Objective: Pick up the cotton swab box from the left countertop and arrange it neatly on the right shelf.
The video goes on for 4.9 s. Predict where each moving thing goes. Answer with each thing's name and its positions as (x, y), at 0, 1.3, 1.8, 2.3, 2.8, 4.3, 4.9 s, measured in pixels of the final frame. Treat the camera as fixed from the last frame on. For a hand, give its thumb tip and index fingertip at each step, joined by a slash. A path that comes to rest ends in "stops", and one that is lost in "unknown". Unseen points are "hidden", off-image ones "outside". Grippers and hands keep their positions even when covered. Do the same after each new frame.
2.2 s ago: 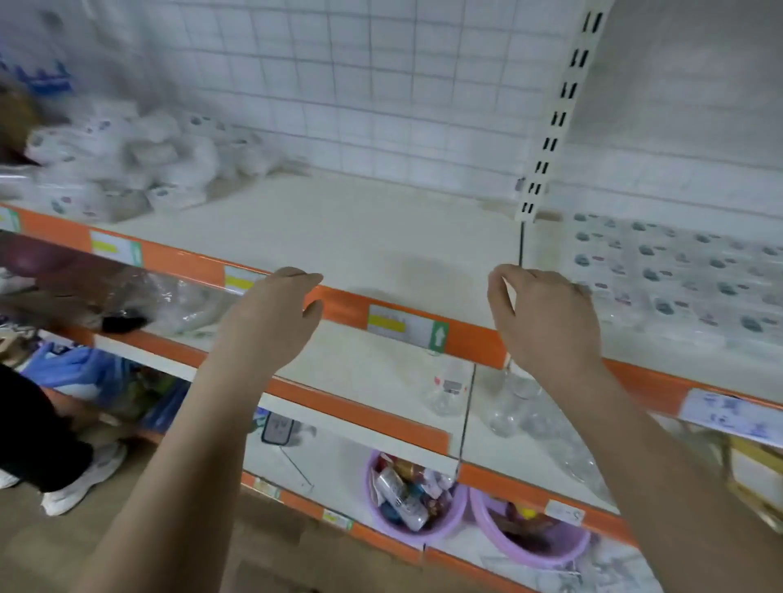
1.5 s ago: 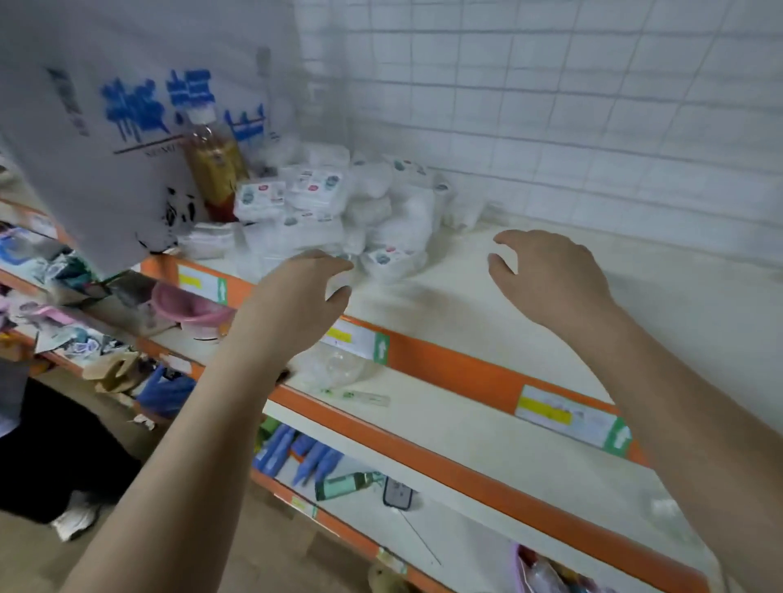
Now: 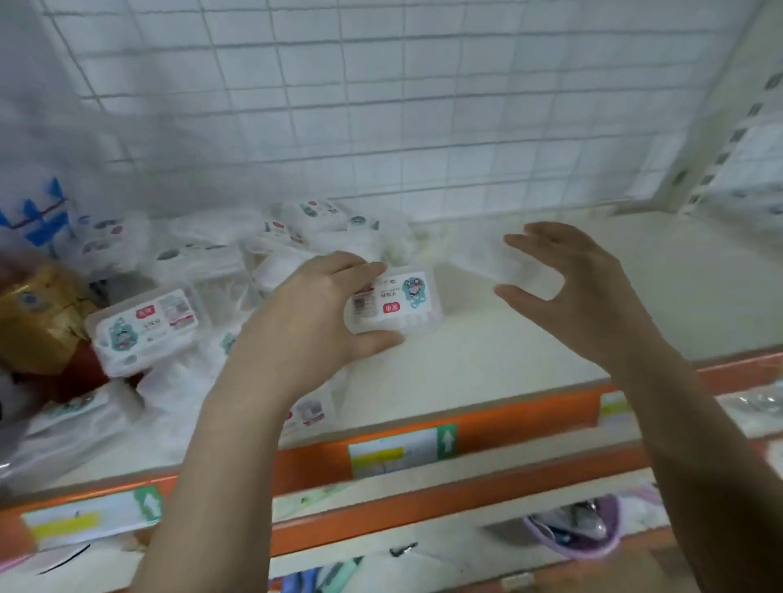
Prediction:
clear plastic swab box: (394, 301) outside outside outside outside outside outside
clear plastic swab box: (502, 263) outside outside outside outside outside outside
left hand: (399, 337)/(386, 261) outside outside outside outside outside outside
right hand: (497, 290)/(502, 236) outside outside outside outside outside outside

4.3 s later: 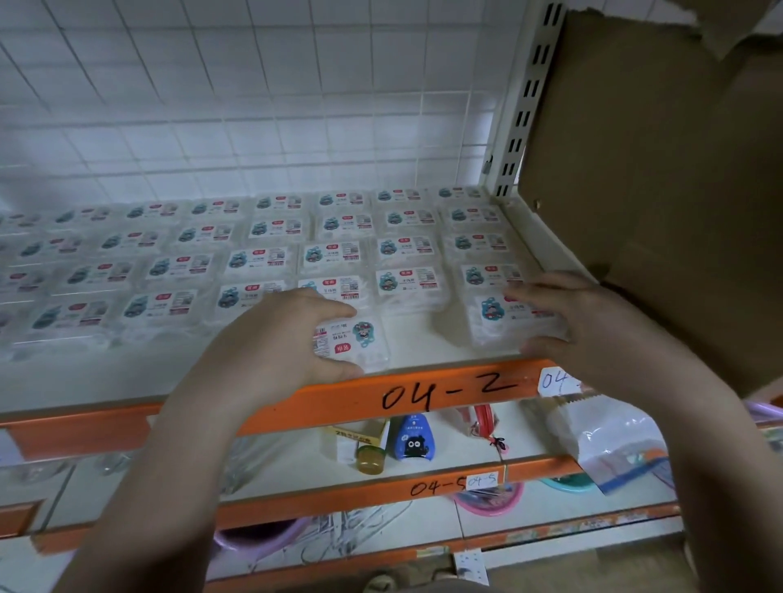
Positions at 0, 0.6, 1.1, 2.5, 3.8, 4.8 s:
clear plastic swab box: (346, 341) (436, 290) (426, 318) hidden hidden hidden
clear plastic swab box: (514, 318) (485, 329) stops
left hand: (370, 362)/(366, 299) (447, 286)/(440, 265) (416, 359)/(418, 252) outside outside outside
right hand: (517, 335)/(495, 277) (422, 345)/(430, 265) (470, 275)/(430, 268) (40, 417)/(36, 380) outside outside

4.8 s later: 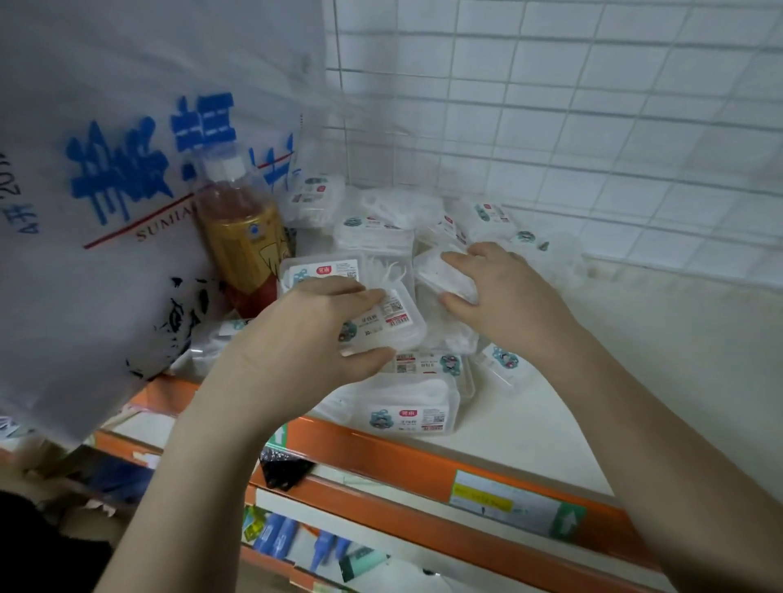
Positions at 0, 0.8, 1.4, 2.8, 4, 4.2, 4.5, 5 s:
clear plastic swab box: (377, 322) (578, 364) outside hidden hidden hidden hidden hidden
clear plastic swab box: (447, 275) (764, 389) hidden hidden hidden hidden hidden hidden
left hand: (398, 344)/(395, 272) (588, 412)/(585, 333) outside outside unknown
right hand: (440, 291)/(440, 251) (719, 393)/(729, 332) unknown

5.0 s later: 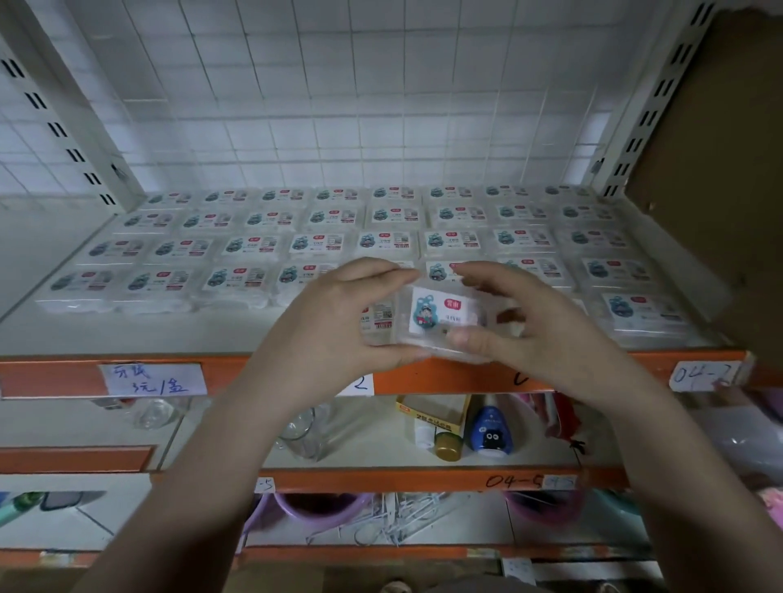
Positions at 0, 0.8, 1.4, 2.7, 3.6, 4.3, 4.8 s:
clear plastic swab box: (377, 320) (384, 318) (356, 320) stops
clear plastic swab box: (444, 320) (465, 317) hidden hidden hidden hidden hidden
left hand: (439, 356)/(425, 266) (384, 337)/(373, 283) (216, 343)/(207, 305) outside outside outside outside
right hand: (447, 335)/(438, 273) (481, 341)/(455, 288) (335, 313)/(326, 291) outside outside outside outside

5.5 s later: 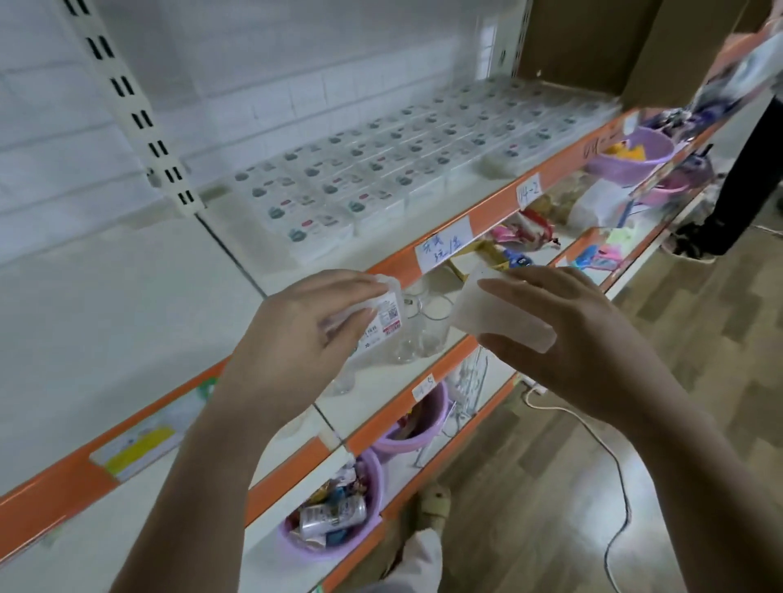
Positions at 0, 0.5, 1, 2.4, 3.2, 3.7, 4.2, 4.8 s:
clear plastic swab box: (369, 318) (466, 143) (508, 142) (544, 115) (544, 115) (484, 152) (461, 186) (442, 196)
clear plastic swab box: (502, 313) (527, 147) (519, 133) (534, 93) (505, 121) (501, 160) (489, 170) (496, 169)
left hand: (371, 307)/(395, 286) (451, 160)/(457, 143) (467, 160)/(472, 142) (543, 102)/(506, 128) (451, 128)/(427, 131) (429, 173)/(414, 166) (439, 183)/(409, 190) (418, 212)/(391, 211)
right hand: (487, 338)/(482, 277) (514, 169)/(502, 145) (514, 153)/(487, 135) (533, 106)/(512, 100) (512, 149)/(482, 94) (503, 178)/(482, 152) (514, 167)/(492, 168) (485, 167)/(465, 164)

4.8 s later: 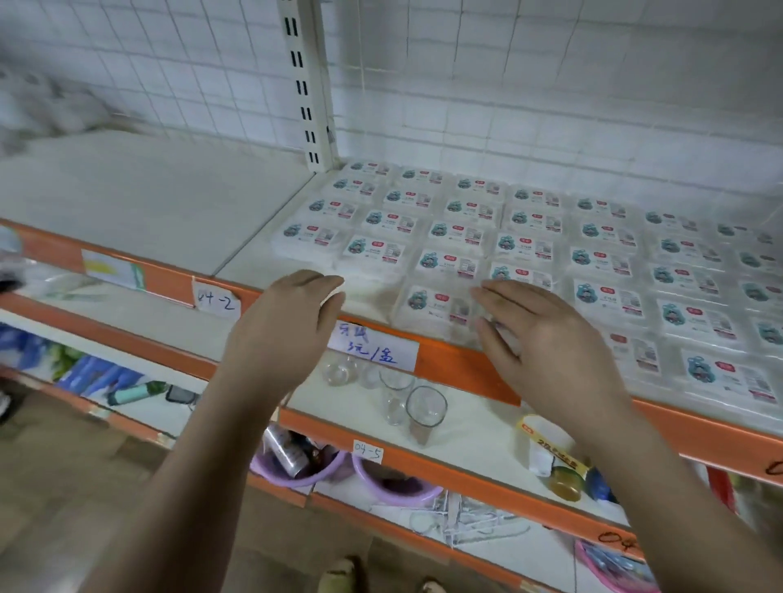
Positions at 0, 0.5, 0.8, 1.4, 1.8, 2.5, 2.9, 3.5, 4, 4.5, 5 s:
clear plastic swab box: hidden hidden hidden outside outside outside outside outside (59, 278) (249, 247) (250, 251)
clear plastic swab box: hidden hidden hidden outside outside outside outside outside (34, 368) (312, 304) (359, 243)
left hand: (336, 289)/(341, 271) outside/(2, 258) outside outside outside outside outside outside (25, 295)/(65, 254) (229, 264)/(253, 222) (232, 269)/(268, 242)
right hand: (485, 317)/(479, 294) (143, 256)/(145, 234) outside outside outside outside outside outside (47, 375)/(94, 341) (313, 309)/(347, 276) (349, 254)/(376, 222)

